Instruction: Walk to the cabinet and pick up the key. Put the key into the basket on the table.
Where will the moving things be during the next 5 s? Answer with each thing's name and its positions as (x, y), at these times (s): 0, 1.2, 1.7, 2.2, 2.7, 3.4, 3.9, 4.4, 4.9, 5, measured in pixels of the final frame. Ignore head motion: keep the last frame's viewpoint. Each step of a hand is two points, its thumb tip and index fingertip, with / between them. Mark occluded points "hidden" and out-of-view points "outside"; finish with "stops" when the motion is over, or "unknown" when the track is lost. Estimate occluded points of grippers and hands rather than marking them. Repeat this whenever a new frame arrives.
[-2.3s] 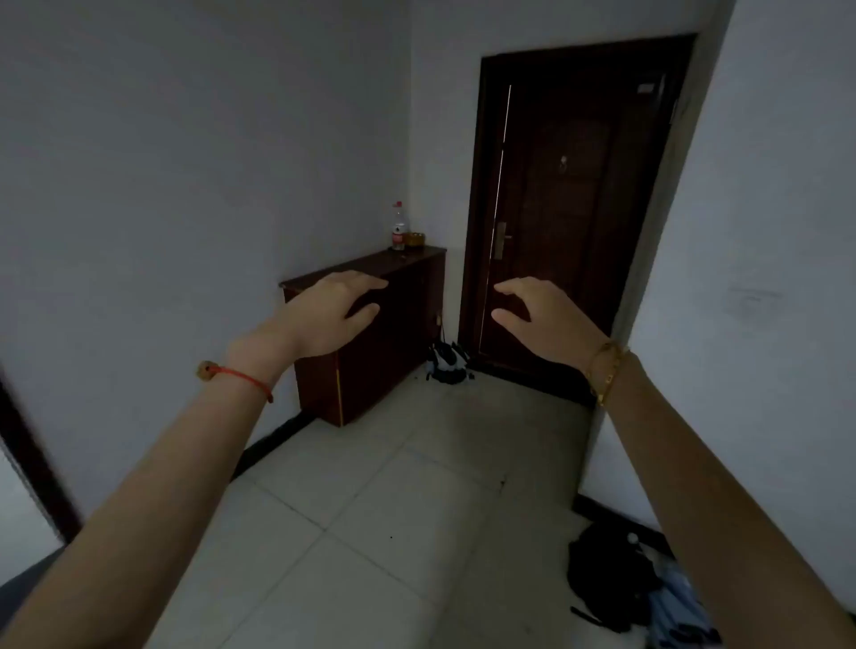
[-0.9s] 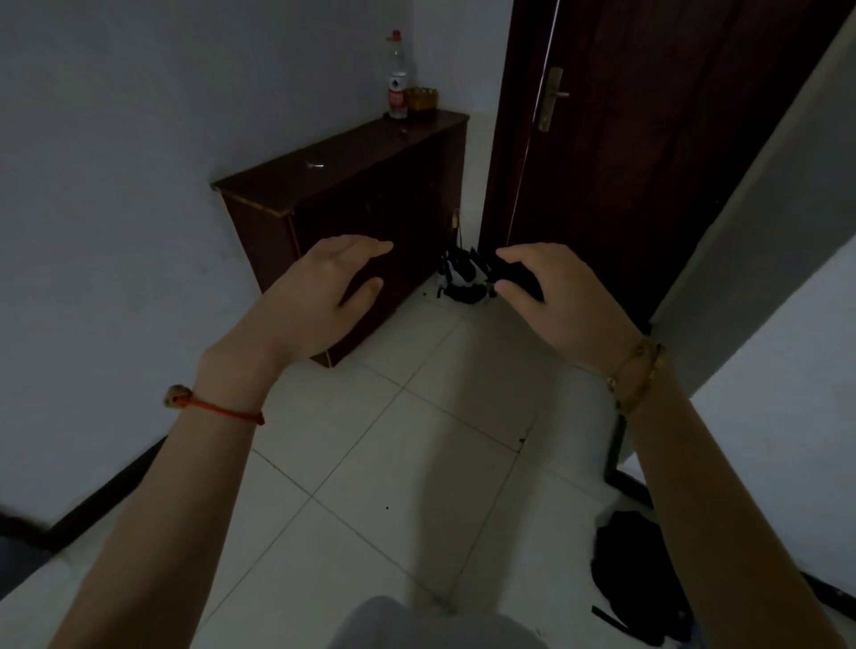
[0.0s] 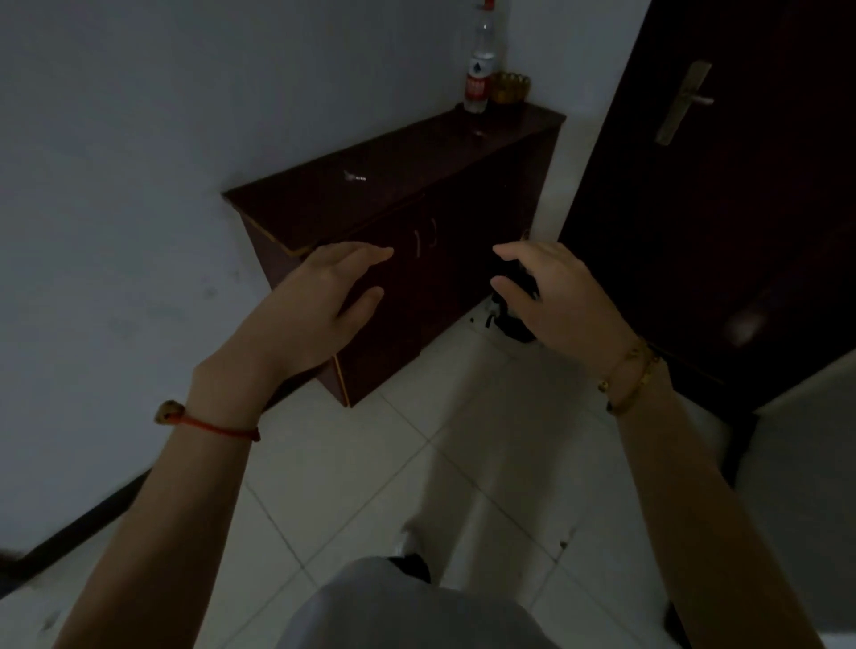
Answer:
silver key on a ring: (353, 177) (353, 177) (353, 177) (353, 177) (352, 176) (343, 139) (355, 127) (377, 122) (441, 122) (457, 121)
left hand: (379, 290)/(389, 248) (372, 111)/(370, 94) (353, 131)/(347, 118) (339, 160)/(335, 155) (342, 174)/(338, 171) (346, 159)/(341, 157) (359, 145)/(357, 141) (377, 138)/(377, 136) (439, 139)/(439, 139) (454, 139)/(455, 139)
right hand: (498, 279)/(499, 249) (421, 103)/(417, 95) (387, 117)/(381, 113) (357, 151)/(351, 151) (349, 169)/(345, 169) (346, 138)/(346, 137) (356, 129)/(358, 125) (381, 122)/(381, 124) (447, 125)/(448, 129) (463, 124)/(463, 127)

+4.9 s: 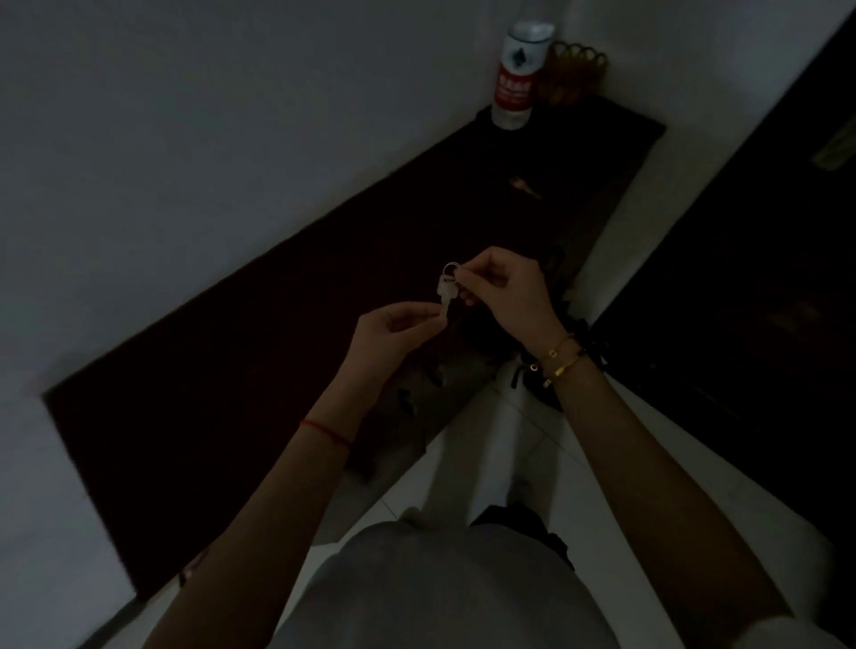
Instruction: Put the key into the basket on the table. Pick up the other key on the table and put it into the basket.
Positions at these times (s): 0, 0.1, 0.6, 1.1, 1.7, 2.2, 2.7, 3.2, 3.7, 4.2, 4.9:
silver key on a ring: (447, 289) (481, 284) (656, 241) (683, 211) (639, 96) (597, 68) (564, 60) (548, 89) stops
left hand: (442, 322)/(442, 309) (477, 316)/(477, 304) (662, 259)/(663, 258) (696, 217)/(697, 218) (650, 92)/(645, 96) (608, 63)/(601, 70) (583, 44)/(569, 50) (568, 54)/(564, 59) (574, 53)/(571, 53) (573, 65)/(567, 63) (516, 123)/(511, 113)
right hand: (459, 274)/(462, 276) (495, 270)/(496, 271) (675, 222)/(675, 225) (701, 192)/(702, 194) (653, 74)/(656, 73) (613, 46)/(611, 52) (575, 35)/(572, 42) (559, 66)/(555, 73) (586, 46)/(579, 49) (606, 51)/(601, 52) (553, 118)/(547, 117)

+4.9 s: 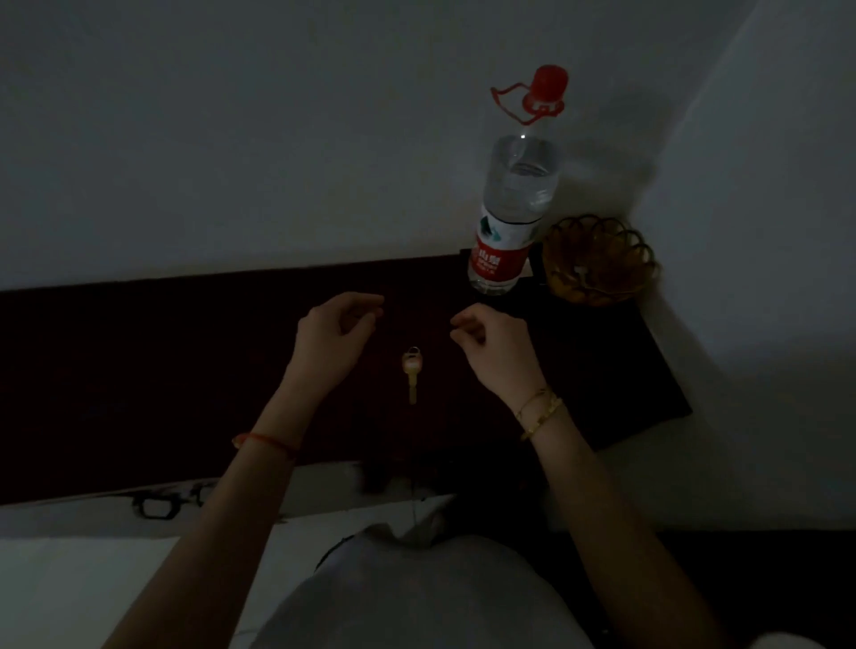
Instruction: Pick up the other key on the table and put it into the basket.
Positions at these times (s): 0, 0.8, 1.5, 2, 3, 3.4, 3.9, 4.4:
brass key: (412, 371) (412, 376) (404, 368) (380, 348) (539, 320) (624, 273) (617, 247) hidden
left hand: (369, 316)/(381, 298) (299, 352)/(314, 335) (336, 363)/(347, 348) (366, 372)/(371, 366) (522, 344)/(532, 337) (613, 296)/(615, 291) (602, 255)/(602, 249) (582, 259)/(585, 254)
right hand: (454, 329)/(453, 322) (402, 355)/(420, 346) (405, 346)/(409, 348) (391, 327)/(398, 329) (554, 307)/(553, 307) (638, 260)/(635, 266) (629, 234)/(630, 240) (616, 247)/(617, 250)

